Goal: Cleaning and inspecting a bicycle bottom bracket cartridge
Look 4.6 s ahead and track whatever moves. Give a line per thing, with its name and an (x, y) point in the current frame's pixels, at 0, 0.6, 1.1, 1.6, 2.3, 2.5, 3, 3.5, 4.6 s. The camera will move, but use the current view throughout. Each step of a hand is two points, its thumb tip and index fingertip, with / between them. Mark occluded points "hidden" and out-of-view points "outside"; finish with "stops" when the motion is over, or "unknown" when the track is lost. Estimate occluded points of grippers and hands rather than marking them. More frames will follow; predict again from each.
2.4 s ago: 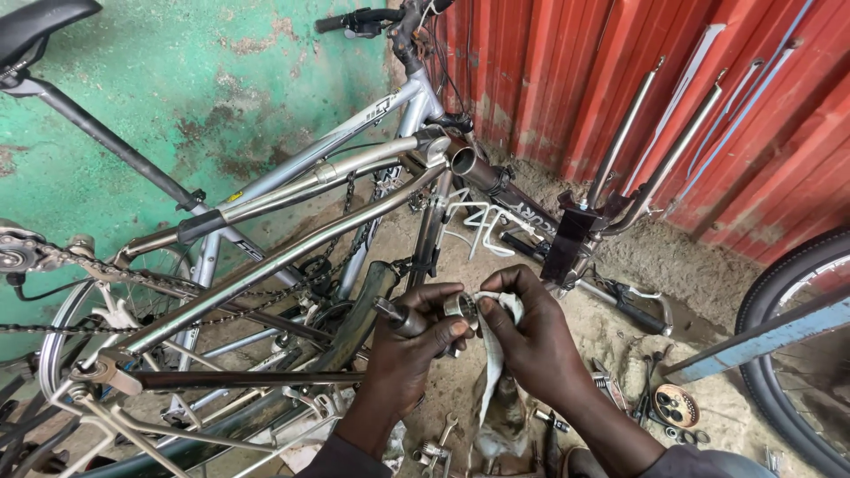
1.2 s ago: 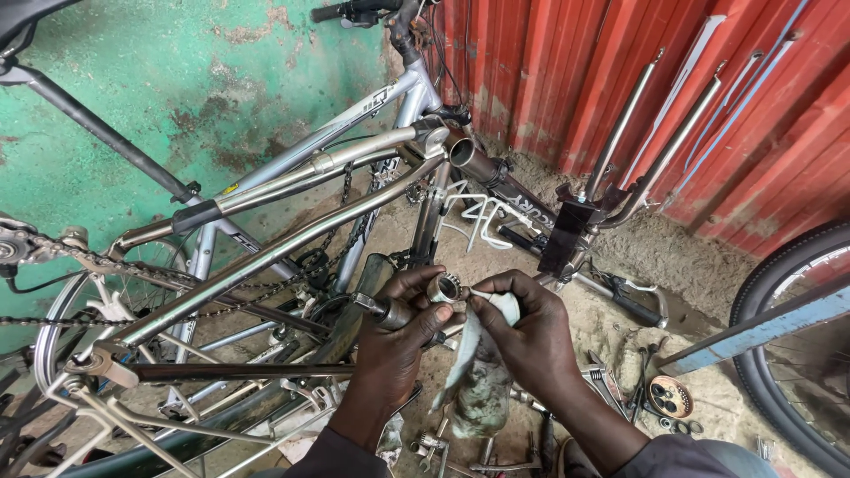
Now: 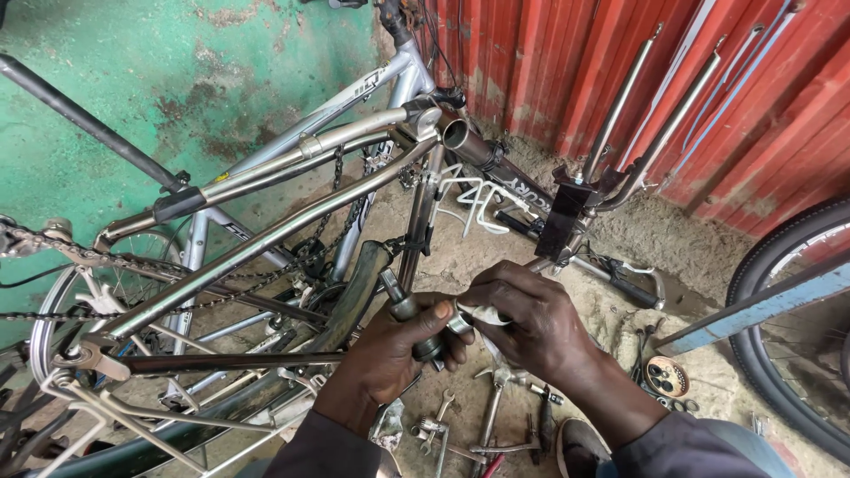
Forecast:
dark bottom bracket cartridge with spindle: (414, 327) (414, 322) (410, 317) (392, 306) (393, 308) (395, 307) (408, 313) (418, 322) (417, 321)
silver bottom bracket cup ring: (458, 320) (462, 316) (457, 306) (449, 294) (452, 294) (451, 291) (459, 294) (459, 303) (464, 314)
greasy white rag: (489, 332) (499, 372) (500, 373) (522, 360) (506, 357) (511, 359) (504, 353) (501, 320) (500, 351)
left hand: (446, 312)/(464, 307) (455, 313)/(471, 308) (464, 325)/(463, 292) (443, 321)/(443, 264) (437, 309)/(434, 286) (437, 304)/(433, 258) (446, 308)/(456, 280) (451, 308)/(464, 287) (462, 315)/(466, 310)
right hand: (465, 320)/(465, 305) (471, 316)/(471, 308) (470, 307)/(472, 303) (500, 288)/(504, 282) (486, 289)/(480, 284) (479, 291)/(483, 293) (472, 295)/(482, 292) (472, 307)/(476, 294) (484, 308)/(474, 300)

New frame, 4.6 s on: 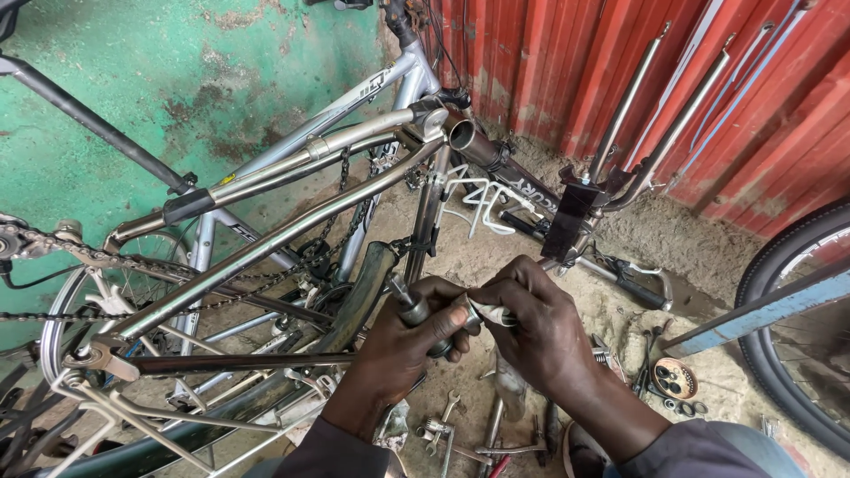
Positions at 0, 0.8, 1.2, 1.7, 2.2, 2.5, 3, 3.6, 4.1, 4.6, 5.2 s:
dark bottom bracket cartridge with spindle: (422, 323) (406, 322) (410, 315) (420, 320) (425, 326) (425, 325) (422, 320) (423, 338) (388, 334) (399, 323) (412, 339)
silver bottom bracket cup ring: (469, 315) (461, 303) (464, 299) (462, 309) (468, 310) (466, 309) (467, 307) (470, 323) (454, 316) (440, 304) (449, 307)
greasy white rag: (505, 352) (519, 365) (506, 349) (502, 361) (495, 353) (491, 354) (504, 368) (518, 417) (538, 363) (508, 377) (501, 383)
left hand: (467, 316)/(470, 311) (465, 332)/(461, 282) (466, 332)/(463, 284) (454, 305)/(460, 285) (458, 304)/(465, 294) (460, 303)/(462, 299) (469, 308)/(467, 300) (480, 335)/(481, 314) (452, 341)/(454, 292) (452, 327)/(443, 289) (444, 318)/(456, 279)
right hand: (489, 309)/(478, 301) (497, 293)/(492, 283) (484, 298)/(487, 289) (480, 306)/(485, 302) (482, 313)/(483, 293) (474, 308)/(488, 299) (477, 301)/(491, 303) (485, 329)/(481, 324) (509, 310)/(510, 299) (472, 330)/(467, 308) (466, 319)/(468, 307)

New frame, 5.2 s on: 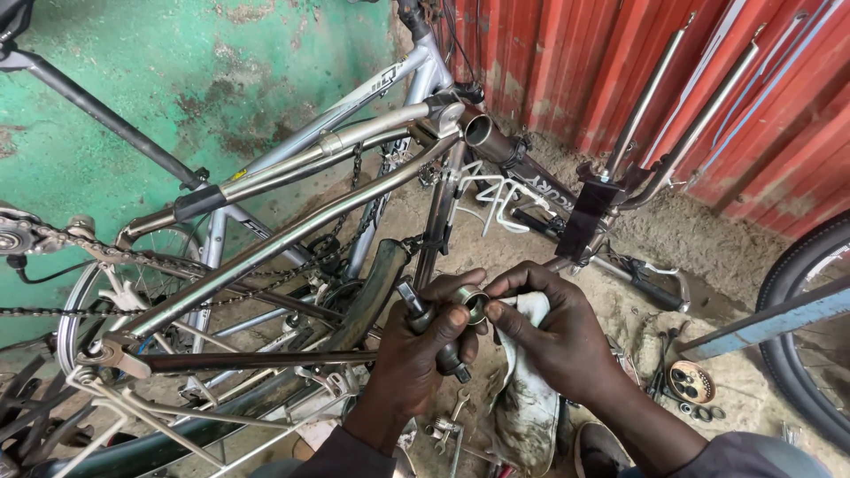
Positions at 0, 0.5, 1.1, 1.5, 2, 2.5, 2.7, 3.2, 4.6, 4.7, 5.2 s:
dark bottom bracket cartridge with spindle: (433, 335) (436, 334) (427, 304) (427, 305) (397, 300) (425, 322) (433, 326) (428, 313) (434, 336) (434, 336) (448, 340)
silver bottom bracket cup ring: (471, 304) hidden hidden hidden hidden (462, 299) (471, 306) (475, 303) (463, 302) (466, 308) (482, 321)
greasy white rag: (523, 382) (528, 356) (481, 317) (498, 301) (513, 294) (523, 360) (537, 385) (529, 404) (531, 375) (528, 373) (513, 348)
left hand: (467, 314)/(478, 275) (479, 332)/(487, 309) (470, 307)/(463, 289) (471, 311)/(461, 290) (429, 275)/(426, 262) (450, 295)/(459, 281) (469, 313)/(476, 283) (484, 323)/(482, 288) (441, 290)/(468, 276) (446, 294)/(471, 282) (468, 310)/(485, 299)
right hand: (488, 316)/(489, 305) (526, 275)/(515, 256) (496, 296)/(522, 281) (526, 281)/(535, 279) (567, 258)/(560, 263) (487, 329)/(487, 320) (493, 321)/(486, 311) (496, 318)/(480, 319) (501, 322)/(490, 315) (509, 305)/(500, 310) (507, 295)/(504, 288)

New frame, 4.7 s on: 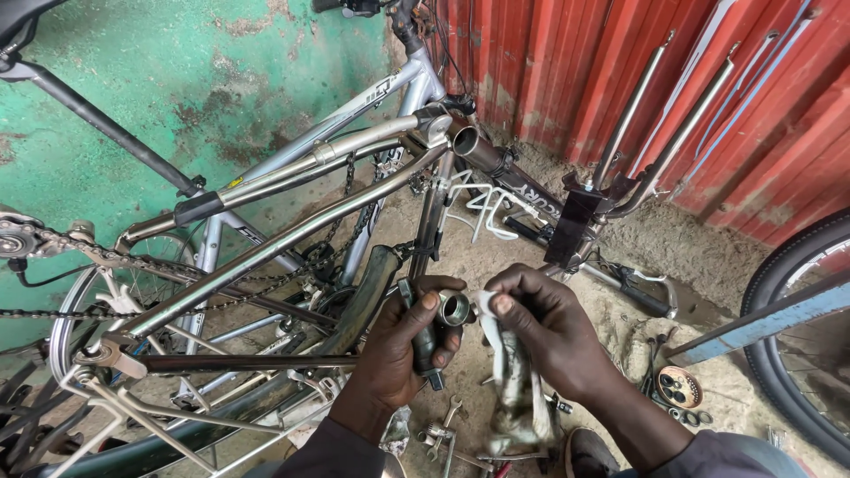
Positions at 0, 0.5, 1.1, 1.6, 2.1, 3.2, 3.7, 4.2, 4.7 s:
dark bottom bracket cartridge with spindle: (422, 337) (436, 342) (426, 334) (423, 332) (421, 326) (424, 314) (433, 322) stops
silver bottom bracket cup ring: (453, 309) (469, 323) (459, 306) (457, 309) (459, 304) (466, 304) (470, 309) (475, 318) (469, 309)
greasy white rag: (513, 372) (498, 348) (482, 360) (496, 362) (498, 372) (492, 397) (505, 350) (498, 375) (505, 356)
left hand: (434, 296)/(458, 284) (456, 312)/(472, 301) (444, 304)/(458, 284) (451, 311)/(457, 291) (455, 312)/(458, 284) (473, 319)/(473, 288) (478, 332)/(476, 296) (480, 333)/(474, 322) (477, 333)/(479, 289)
right hand: (494, 306)/(486, 311) (493, 297)/(490, 290) (481, 318)/(480, 322) (479, 314)/(480, 306) (466, 333)/(464, 322) (471, 335)/(464, 327) (488, 316)/(489, 314) (485, 304)/(477, 301) (481, 323)/(485, 325)

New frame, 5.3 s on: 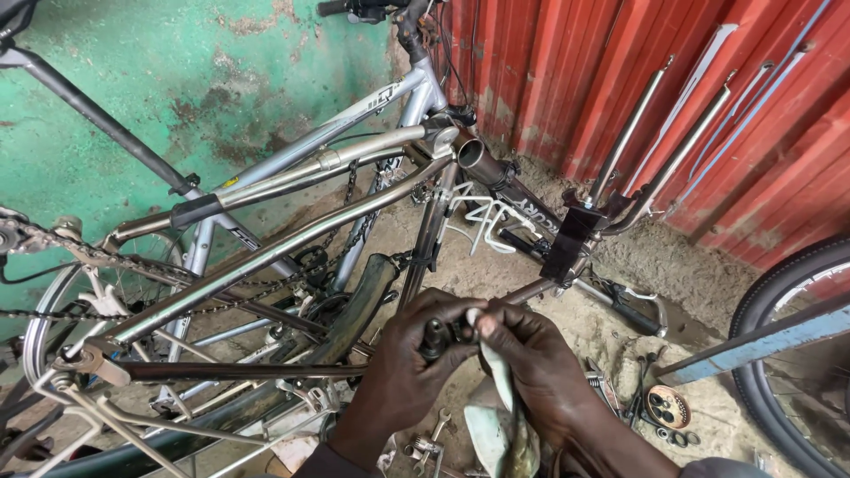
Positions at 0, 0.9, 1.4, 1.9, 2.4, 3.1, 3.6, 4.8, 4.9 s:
dark bottom bracket cartridge with spindle: (434, 339) (434, 333) (424, 336) (430, 360) (459, 351) (421, 327) (432, 363) (447, 343) (437, 342)
greasy white rag: (499, 405) (488, 402) (494, 400) (489, 391) (492, 412) (485, 372) (487, 377) (477, 390) (478, 389)
left hand: (477, 347)/(482, 312) (480, 349)/(468, 300) (471, 354)/(474, 309) (457, 324)/(463, 349) (465, 346)/(476, 313) (452, 338)/(454, 311) (463, 322)/(471, 344) (453, 355)/(457, 342) (456, 342)/(453, 332)
right hand: (482, 327)/(478, 339) (478, 335)/(472, 335) (478, 335)/(473, 342) (461, 347)/(470, 354) (479, 322)/(487, 355) (464, 341)/(472, 343) (466, 346)/(473, 338) (471, 316)/(472, 346) (469, 319)/(470, 345)

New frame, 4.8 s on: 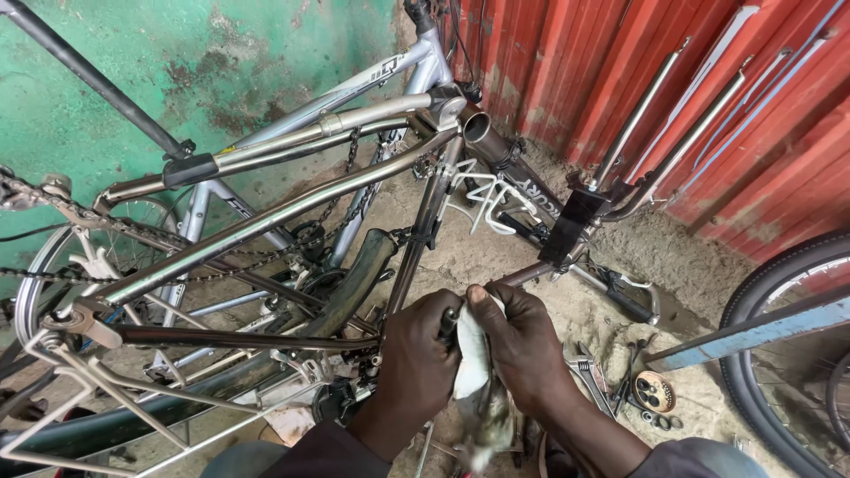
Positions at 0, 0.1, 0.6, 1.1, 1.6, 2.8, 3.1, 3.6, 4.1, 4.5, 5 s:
dark bottom bracket cartridge with spindle: (449, 325) (439, 323) (424, 310) (430, 316) (435, 321) (438, 319) (443, 321) (481, 330) (534, 285) (495, 310) (451, 318)
silver bottom bracket cup ring: hidden hidden (456, 309) (458, 309) hidden (460, 309) (479, 305) (506, 299) (561, 280) (563, 278) (487, 340)
greasy white rag: (478, 372) (479, 371) (480, 356) (480, 375) (475, 365) (476, 374) (477, 373) (591, 307) (581, 315) (573, 321) (562, 330)
left hand: (455, 337)/(459, 324) (458, 324)/(457, 314) (453, 308)/(449, 312) (458, 322)/(463, 308) (459, 318)/(449, 319) (456, 324)/(444, 312) (451, 324)/(452, 322) (512, 296)/(502, 310) (553, 280)/(553, 284) (483, 277)/(489, 274) (433, 300)/(427, 296)
right hand: (475, 299)/(475, 329) (473, 301)/(473, 328) (466, 329)/(473, 328) (468, 318)/(470, 330) (455, 329)/(473, 339) (459, 327)/(475, 335) (469, 301)/(470, 324) (619, 275)/(638, 252) (571, 289)/(563, 274) (547, 284)/(560, 272) (482, 348)/(477, 317)

